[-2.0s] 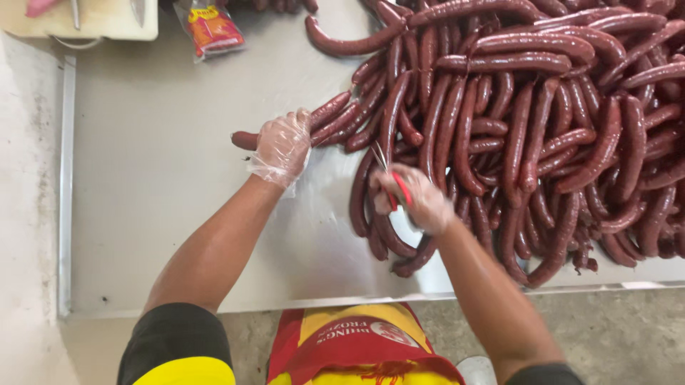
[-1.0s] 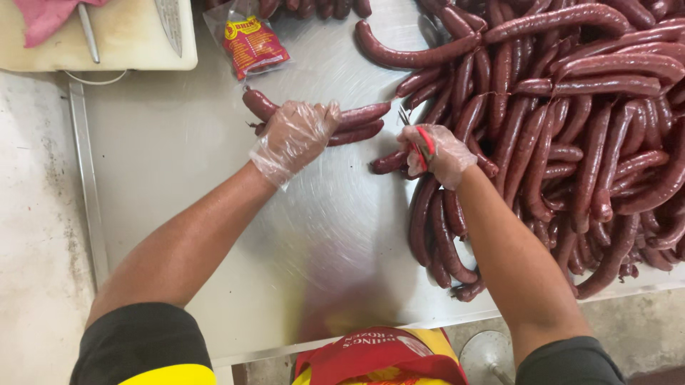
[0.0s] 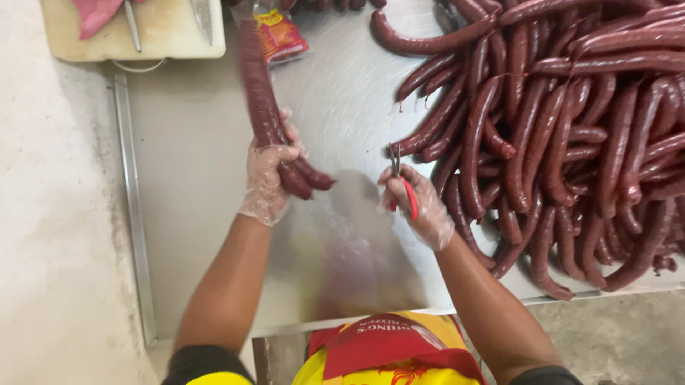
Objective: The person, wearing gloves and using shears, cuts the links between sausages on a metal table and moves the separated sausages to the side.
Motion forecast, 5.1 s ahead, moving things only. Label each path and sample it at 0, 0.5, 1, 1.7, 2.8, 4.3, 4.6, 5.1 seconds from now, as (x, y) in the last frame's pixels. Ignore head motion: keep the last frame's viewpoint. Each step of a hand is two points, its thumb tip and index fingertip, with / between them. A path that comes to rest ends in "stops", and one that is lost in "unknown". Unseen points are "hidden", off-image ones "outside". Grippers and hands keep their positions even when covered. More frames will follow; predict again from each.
red-handled shears: (402, 186) (330, 249) (322, 252) (311, 272) (327, 268) (470, 301) (505, 282) (486, 184)
pair of short red sausages: (270, 123) (271, 191) (266, 212) (244, 260) (197, 247) (207, 209) stops
pair of long red sausages: (533, 144) (533, 144) (533, 144) (533, 144) (533, 144) (478, 151) (478, 156) (518, 220)
left hand: (292, 150)/(284, 114) (262, 187)/(266, 171) (256, 206)/(262, 189) (238, 254)/(240, 239) (223, 251)/(206, 225) (444, 135)/(421, 122) (449, 136)/(422, 125) (439, 182)/(431, 147)
right hand: (388, 181)/(383, 181) (313, 254)/(320, 235) (306, 253)/(310, 234) (298, 275)/(297, 267) (311, 274)/(314, 270) (457, 298)/(455, 281) (492, 275)/(488, 261) (471, 182)/(466, 178)

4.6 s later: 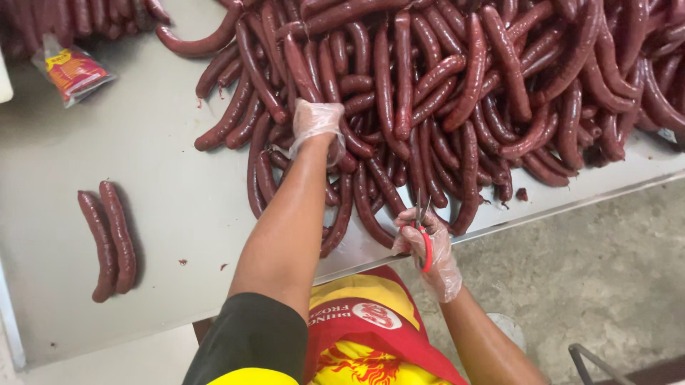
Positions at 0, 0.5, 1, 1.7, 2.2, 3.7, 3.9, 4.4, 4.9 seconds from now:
red-handled shears: (423, 234) (368, 139) (328, 108) (291, 151) (298, 206) (257, 255) (256, 273) (240, 269) (278, 277)
pair of long red sausages: (318, 109) (291, 146) (253, 165) (218, 222) (156, 202) (118, 278) (104, 273) (72, 272) (40, 262)
left hand: (338, 106)/(314, 104) (311, 149)/(298, 118) (288, 164)/(275, 124) (245, 216)/(252, 191) (161, 179)/(171, 175) (158, 249)/(162, 245) (155, 243)/(153, 238) (155, 238)/(123, 235) (125, 231)/(92, 214)
right hand: (406, 230)/(404, 217) (347, 141)/(351, 139) (309, 112)/(312, 110) (272, 152)/(274, 151) (276, 203)/(282, 189) (245, 256)/(247, 246) (235, 273)/(245, 265) (225, 271)/(234, 264) (256, 276)/(268, 271)

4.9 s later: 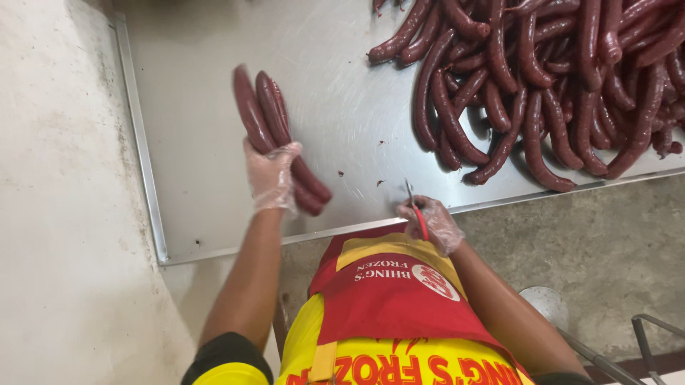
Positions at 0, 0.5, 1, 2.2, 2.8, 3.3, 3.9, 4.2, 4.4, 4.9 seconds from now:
red-handled shears: (416, 213) (440, 221) (458, 229) (507, 142) (440, 109) (448, 116) (425, 112) (452, 118) (452, 136) (429, 149)
pair of long red sausages: (276, 148) (321, 126) (356, 127) (415, 76) stops
pair of curved red sausages: (426, 102) (426, 102) (426, 102) (418, 126) (400, 128) (394, 135) (378, 155) (352, 112) (342, 108) (338, 138)
left hand: (298, 145)/(263, 128) (314, 135)/(296, 90) (331, 152)/(310, 98) (423, 113)/(411, 89) (420, 121)/(410, 108) (411, 127)/(398, 117) (393, 147)/(382, 130) (365, 107)/(346, 97) (342, 94)/(320, 92) (345, 128)/(309, 126)
right hand: (397, 209)/(400, 208) (422, 219)/(424, 219) (447, 234)/(448, 219) (487, 143)/(479, 141) (422, 104)/(422, 110) (429, 113)/(432, 121) (408, 113)/(409, 117) (430, 116)/(430, 117) (432, 130)/(437, 122) (416, 151)/(423, 140)

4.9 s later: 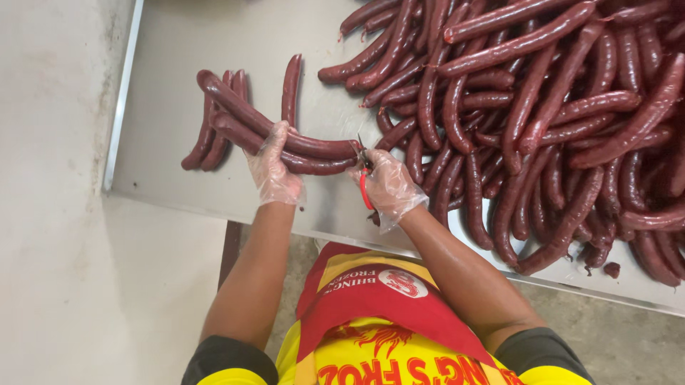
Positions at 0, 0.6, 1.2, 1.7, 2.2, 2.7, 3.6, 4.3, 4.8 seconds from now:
red-handled shears: (364, 176) (349, 223) (332, 229) (380, 258) (394, 273) (435, 278) (487, 271) (399, 168) (364, 153)
pair of curved red sausages: (273, 137) (258, 213) (246, 195) (267, 128) (278, 119) stops
pair of curved red sausages: (440, 98) (440, 98) (440, 98) (440, 98) (440, 98) (440, 98) (422, 132) (314, 153) (292, 161)
left hand: (285, 130)/(258, 119) (258, 202)/(244, 201) (243, 187)/(242, 180) (272, 141)/(244, 109) (331, 191)/(333, 187) (336, 219)/(336, 217) (432, 125)/(416, 90) (317, 161)/(310, 121) (305, 175)/(288, 145)
right hand: (349, 174)/(362, 166) (331, 224)/(340, 225) (317, 235)/(323, 234) (362, 255)/(368, 257) (377, 263)/(379, 263) (417, 265)/(417, 261) (467, 256)/(467, 250) (384, 165)/(379, 170) (347, 149)/(348, 152)

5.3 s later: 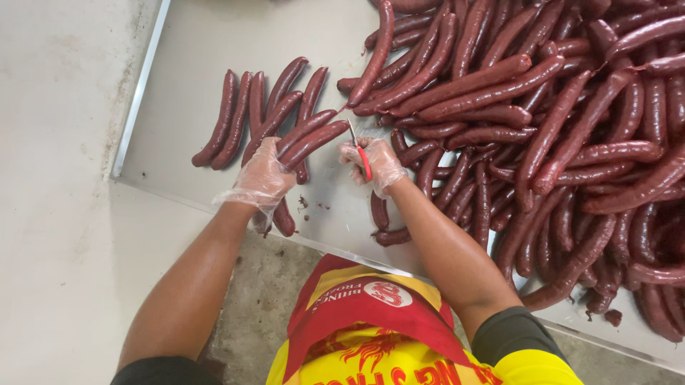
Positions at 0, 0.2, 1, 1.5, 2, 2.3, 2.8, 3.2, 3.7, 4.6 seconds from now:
red-handled shears: (361, 154) (355, 150) (359, 183) (349, 222) (342, 270) (342, 281) (342, 283) (322, 267) (325, 278) (415, 349)
pair of curved red sausages: (278, 163) (275, 161) (267, 149) (269, 182) (262, 228) (267, 237) (259, 230) (251, 223) (257, 214) (256, 156)
single red sausage: (379, 56) (379, 56) (379, 56) (379, 56) (379, 56) (379, 56) (379, 56) (379, 56) (379, 56) (404, 98)
left hand: (286, 177)/(302, 132) (286, 178)/(281, 141) (284, 161)/(275, 140) (289, 178)/(262, 166) (282, 222)/(255, 213) (288, 231)/(261, 223) (280, 220)/(257, 210) (272, 213)/(255, 207) (278, 208)/(256, 195) (408, 157)/(405, 141)
right hand: (342, 150)/(345, 151) (338, 150)/(338, 149) (341, 177)/(344, 174) (343, 221)/(343, 210) (330, 275)/(330, 268) (326, 283)/(329, 280) (326, 277)/(331, 268) (314, 261)/(321, 249) (314, 268)/(316, 269) (403, 335)/(409, 326)

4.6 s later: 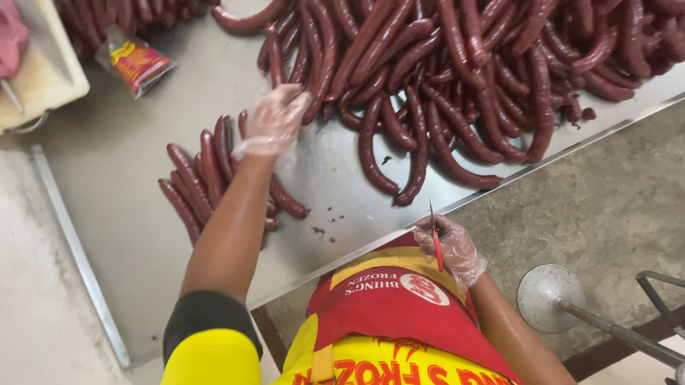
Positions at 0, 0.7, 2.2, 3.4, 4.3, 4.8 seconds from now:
red-handled shears: (436, 240) (482, 185) (340, 210) (316, 217) (344, 237) (348, 220)
pair of long red sausages: (367, 45) (367, 35) (268, 201) (251, 202) (262, 195) (241, 177)
single red sausage: (277, 70) (265, 94) stops
left hand: (304, 98)/(296, 92) (377, 40)/(360, 27) (248, 197)/(254, 185) (239, 190)/(232, 191) (271, 187)/(243, 193) (274, 192)/(237, 178)
right hand: (417, 236)/(419, 228) (461, 182)/(461, 173) (322, 210)/(321, 214) (318, 206)/(315, 198) (340, 227)/(333, 226) (329, 222)/(335, 216)

